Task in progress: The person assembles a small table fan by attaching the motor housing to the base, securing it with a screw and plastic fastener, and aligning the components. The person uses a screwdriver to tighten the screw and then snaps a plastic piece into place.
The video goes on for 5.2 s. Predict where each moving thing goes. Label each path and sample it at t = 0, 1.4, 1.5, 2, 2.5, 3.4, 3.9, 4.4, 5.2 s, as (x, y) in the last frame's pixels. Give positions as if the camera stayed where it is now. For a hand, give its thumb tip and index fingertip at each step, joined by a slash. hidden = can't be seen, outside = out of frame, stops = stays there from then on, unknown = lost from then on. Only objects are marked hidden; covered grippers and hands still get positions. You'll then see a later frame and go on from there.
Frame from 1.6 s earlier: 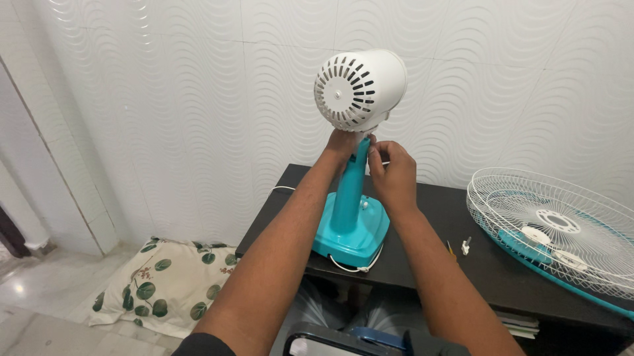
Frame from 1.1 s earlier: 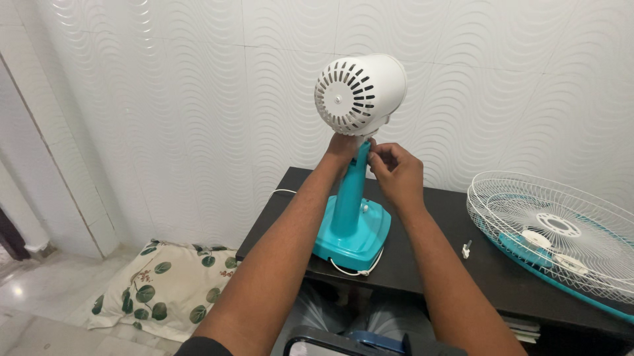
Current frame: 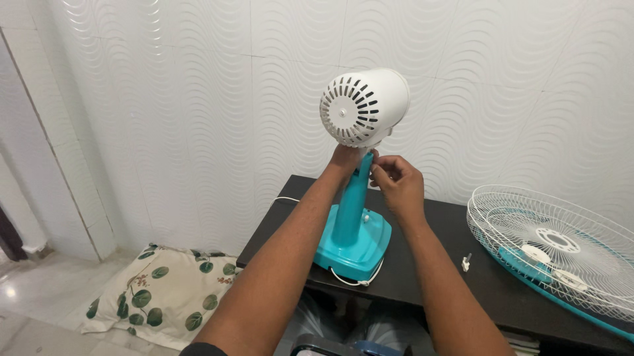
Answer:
teal and white table fan body: (357, 182) (355, 182) (357, 186) (357, 184) (357, 182) (361, 182) (363, 183) (372, 181) (389, 192)
yellow screwdriver: (457, 280) (457, 280) (457, 280) (455, 279) (390, 227) hidden hidden hidden hidden
left hand: (370, 144)/(374, 151) (371, 145)/(374, 149) (371, 143)/(376, 149) (368, 140)/(373, 153) (367, 142)/(370, 150) (364, 149)/(369, 153) (369, 153)/(368, 154) (374, 148)/(363, 153) (406, 162)/(393, 152)
right hand: (374, 166)/(374, 164) (387, 201)/(381, 208) (397, 228)/(390, 229) (447, 283)/(448, 272) (359, 239)/(371, 226) (337, 225)/(359, 215) (337, 230)/(359, 218) (355, 236)/(362, 214) (377, 250)/(368, 217)

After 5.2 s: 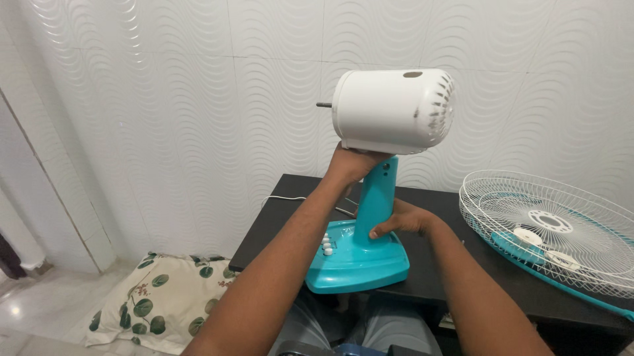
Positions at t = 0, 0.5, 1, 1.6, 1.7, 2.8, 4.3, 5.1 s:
yellow screwdriver: hidden (424, 192) (416, 189) (412, 182) (411, 183) (406, 177) (400, 174) (408, 177)
right hand: (371, 240)/(362, 208) (424, 209)/(426, 181) (409, 192)/(415, 177) (406, 187)/(413, 178) (403, 188)/(410, 179) (411, 173)/(420, 184) (399, 178)/(416, 191) (407, 188)/(418, 176)

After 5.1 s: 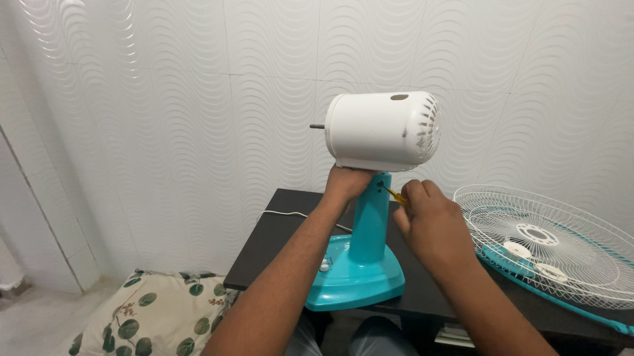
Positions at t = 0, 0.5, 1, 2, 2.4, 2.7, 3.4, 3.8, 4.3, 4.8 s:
right hand: (397, 207)/(407, 195) (395, 201)/(409, 190) (394, 203)/(410, 198) (391, 199)/(407, 208) (389, 206)/(404, 202) (388, 198)/(404, 197) (396, 207)/(406, 192) (392, 199)/(400, 199) stops

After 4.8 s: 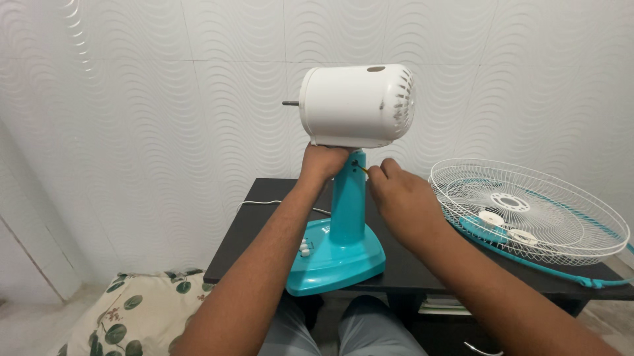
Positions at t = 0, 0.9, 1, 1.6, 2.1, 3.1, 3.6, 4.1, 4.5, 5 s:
teal and white table fan body: (350, 179) (348, 180) (349, 178) (346, 178) (347, 181) (347, 183) (345, 184) (346, 177) (339, 173) (338, 172)
yellow screwdriver: (366, 171) (362, 168) (362, 167) (359, 167) (368, 173) (362, 171) (360, 169) (372, 182) (362, 181) (353, 171)
left hand: (354, 145)/(347, 145) (356, 145)/(345, 146) (356, 143)/(342, 145) (354, 144)/(343, 147) (364, 147)/(346, 143) (363, 148)/(364, 151) (364, 149)/(363, 153) (362, 144)/(362, 146) (349, 138)/(351, 140) (348, 136)/(351, 140)
right hand: (376, 187)/(376, 177) (377, 193)/(376, 179) (372, 185)/(376, 179) (378, 197)/(371, 171) (371, 175)/(371, 173) (367, 172)/(360, 177) (364, 183)/(371, 173) (375, 195)/(380, 182) (359, 185)/(362, 173) (355, 184)/(352, 165)

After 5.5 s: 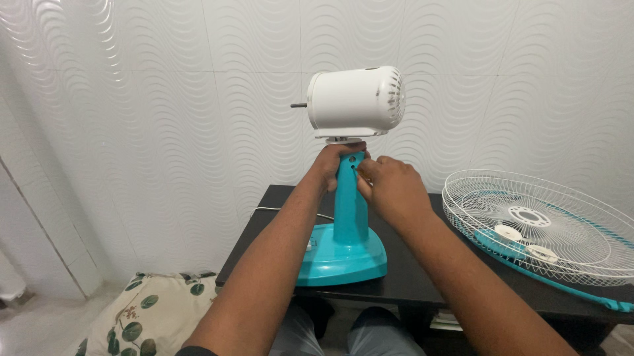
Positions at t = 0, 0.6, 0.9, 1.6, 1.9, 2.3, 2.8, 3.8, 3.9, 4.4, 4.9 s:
left hand: (361, 145)/(365, 151) (362, 147)/(365, 150) (362, 146)/(365, 150) (361, 145)/(365, 149) (349, 137)/(360, 149) (344, 134)/(360, 155) (345, 135)/(361, 155) (355, 142)/(359, 158) stops

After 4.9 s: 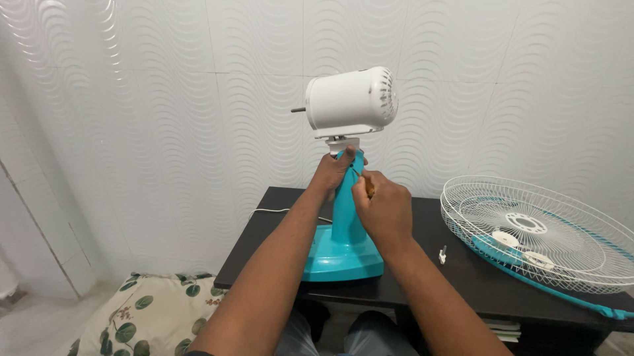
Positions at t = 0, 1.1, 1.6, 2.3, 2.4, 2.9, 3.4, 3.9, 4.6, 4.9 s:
yellow screwdriver: (366, 183) (360, 177) (355, 176) (364, 185) (380, 199) (410, 250) (415, 261) stops
right hand: (360, 180)/(363, 173) (355, 177)/(360, 175) (352, 183)/(355, 173) (362, 191)/(362, 177) (379, 210)/(377, 195) (410, 259)/(412, 256) (431, 249)/(438, 253) (435, 261)/(437, 253) (438, 259)/(449, 251) (445, 256)/(447, 246)

